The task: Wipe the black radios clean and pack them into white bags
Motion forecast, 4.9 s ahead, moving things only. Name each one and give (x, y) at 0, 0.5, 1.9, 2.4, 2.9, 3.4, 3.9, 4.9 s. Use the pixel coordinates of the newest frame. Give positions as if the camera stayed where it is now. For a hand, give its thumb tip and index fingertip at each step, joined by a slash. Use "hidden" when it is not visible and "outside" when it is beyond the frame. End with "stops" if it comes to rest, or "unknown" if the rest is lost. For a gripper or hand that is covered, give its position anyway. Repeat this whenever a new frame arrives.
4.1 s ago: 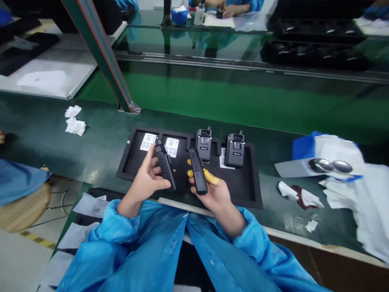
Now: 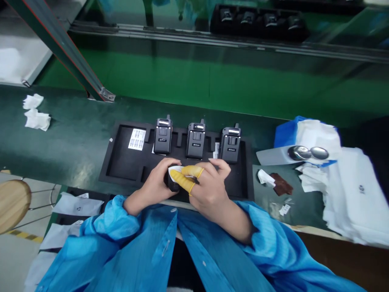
black radio: (172, 178) (172, 177) (173, 179) (172, 176) (160, 171) (180, 177) (174, 179) (173, 178)
small white wipe: (174, 171) (176, 166) (184, 173) (195, 172) (203, 185) (176, 177) (194, 171) (188, 177)
right hand: (191, 178)/(171, 178) (191, 175)/(170, 172) (195, 187)/(184, 192) (200, 184)/(186, 180) (178, 184)/(176, 184) (192, 186)/(186, 191) (208, 181)/(192, 173) (199, 188)/(190, 188)

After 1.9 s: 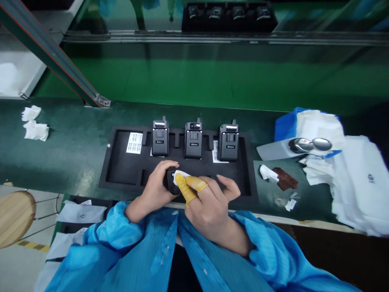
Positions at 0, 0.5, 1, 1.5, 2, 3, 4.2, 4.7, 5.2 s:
black radio: (172, 181) (171, 178) (159, 173) (180, 179) (174, 181) (172, 180) hidden (129, 136) (129, 136)
black radio: (160, 138) (160, 138) (160, 138) (160, 138) (160, 138) (160, 138) hidden (159, 151) (172, 178)
small white wipe: (179, 176) (186, 173) (166, 173) (179, 176) (190, 171) (187, 179) (189, 173) (197, 172) (188, 170)
right hand: (193, 188)/(183, 195) (198, 185)/(184, 181) (177, 186)/(175, 186) (191, 187)/(186, 192) (207, 181)/(190, 174) (199, 189)/(191, 189) (192, 180)/(191, 174) (201, 180)/(195, 172) (202, 178)/(185, 165)

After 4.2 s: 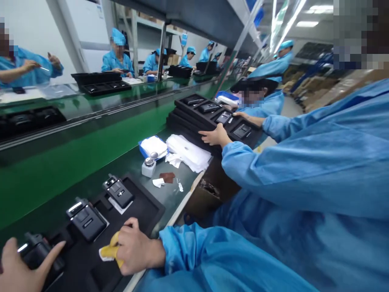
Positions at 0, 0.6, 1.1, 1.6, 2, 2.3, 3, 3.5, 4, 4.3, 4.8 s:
small white wipe: (106, 254) (105, 250) (65, 280) outside (57, 284) outside outside (75, 288) (97, 261) outside (110, 248)
right hand: (114, 258)/(110, 252) (114, 252)/(102, 252) (91, 265)/(50, 287) outside (86, 263)/outside (73, 287)/outside (72, 284)/outside (97, 277)/outside (114, 255)/(105, 268) (75, 284)/outside (126, 243)/(118, 253)

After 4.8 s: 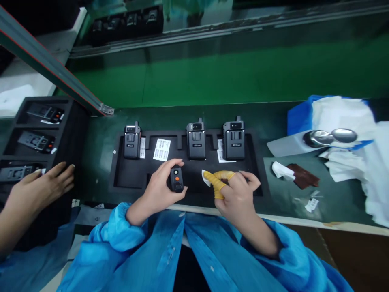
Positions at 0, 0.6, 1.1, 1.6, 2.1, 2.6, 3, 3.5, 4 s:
black radio: (176, 179) (167, 143) (164, 140) stops
black radio: (196, 140) (196, 140) (203, 134) (195, 182) (196, 185) (197, 185) (198, 184) (195, 184) (195, 186)
small white wipe: (205, 178) (217, 175) (218, 177) (212, 177) (201, 182) (203, 175) (211, 182) (212, 185) (202, 181)
left hand: (182, 185)/(181, 162) (176, 131)/(164, 117) (206, 147)/(193, 117) (197, 191)/(203, 170) (199, 192)/(207, 172) (201, 192)/(208, 173) (201, 192)/(209, 172) (197, 191)/(205, 172) (198, 194)/(205, 171)
right hand: (221, 188)/(210, 187) (229, 185)/(219, 185) (229, 184)/(220, 184) (226, 183)/(210, 172) (223, 192)/(198, 184) (219, 186)/(209, 192) (228, 198)/(218, 205) (227, 199)/(219, 199) (221, 193)/(206, 194)

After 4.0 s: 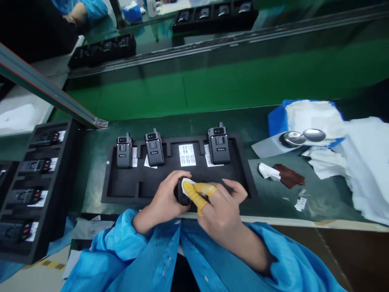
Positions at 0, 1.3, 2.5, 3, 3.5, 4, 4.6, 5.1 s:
black radio: (183, 191) (184, 142) stops
black radio: (219, 145) (221, 146) (212, 179) (212, 177) (215, 175) stops
small white wipe: (187, 186) (230, 180) (224, 173) (223, 167) (241, 167) (228, 163) (238, 170) (228, 163)
left hand: (186, 199)/(190, 176) (235, 143)/(224, 117) (215, 187)/(227, 163) (217, 185)/(227, 162) (215, 184)/(227, 160) (221, 184)/(227, 160) (218, 184)/(227, 159) (222, 183)/(227, 159)
right hand: (204, 196)/(191, 197) (239, 190)/(228, 181) (242, 184)/(221, 179) (243, 180)/(223, 173) (257, 176)/(240, 165) (252, 175)/(232, 178) (259, 185)/(244, 184) (250, 174)/(233, 179)

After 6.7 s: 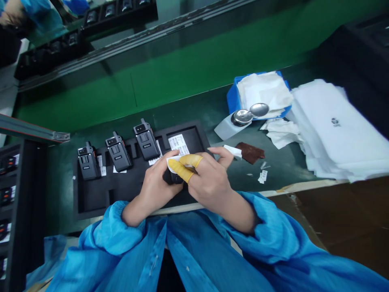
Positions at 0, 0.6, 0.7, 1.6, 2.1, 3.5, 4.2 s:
small white wipe: (172, 162) (193, 166) (198, 166) (188, 171) (202, 164) (166, 237) (201, 222)
left hand: (179, 179)/(180, 153) (177, 178)/(179, 153) (177, 178)/(179, 153) (179, 180)/(179, 154) (179, 178)/(179, 154) (161, 239)/(161, 226) (146, 221)/(149, 211)
right hand: (193, 167)/(178, 170) (210, 172)/(194, 173) (214, 174)/(200, 173) (205, 173)/(184, 168) (213, 173)/(200, 165) (167, 249)/(165, 219) (214, 225)/(215, 206)

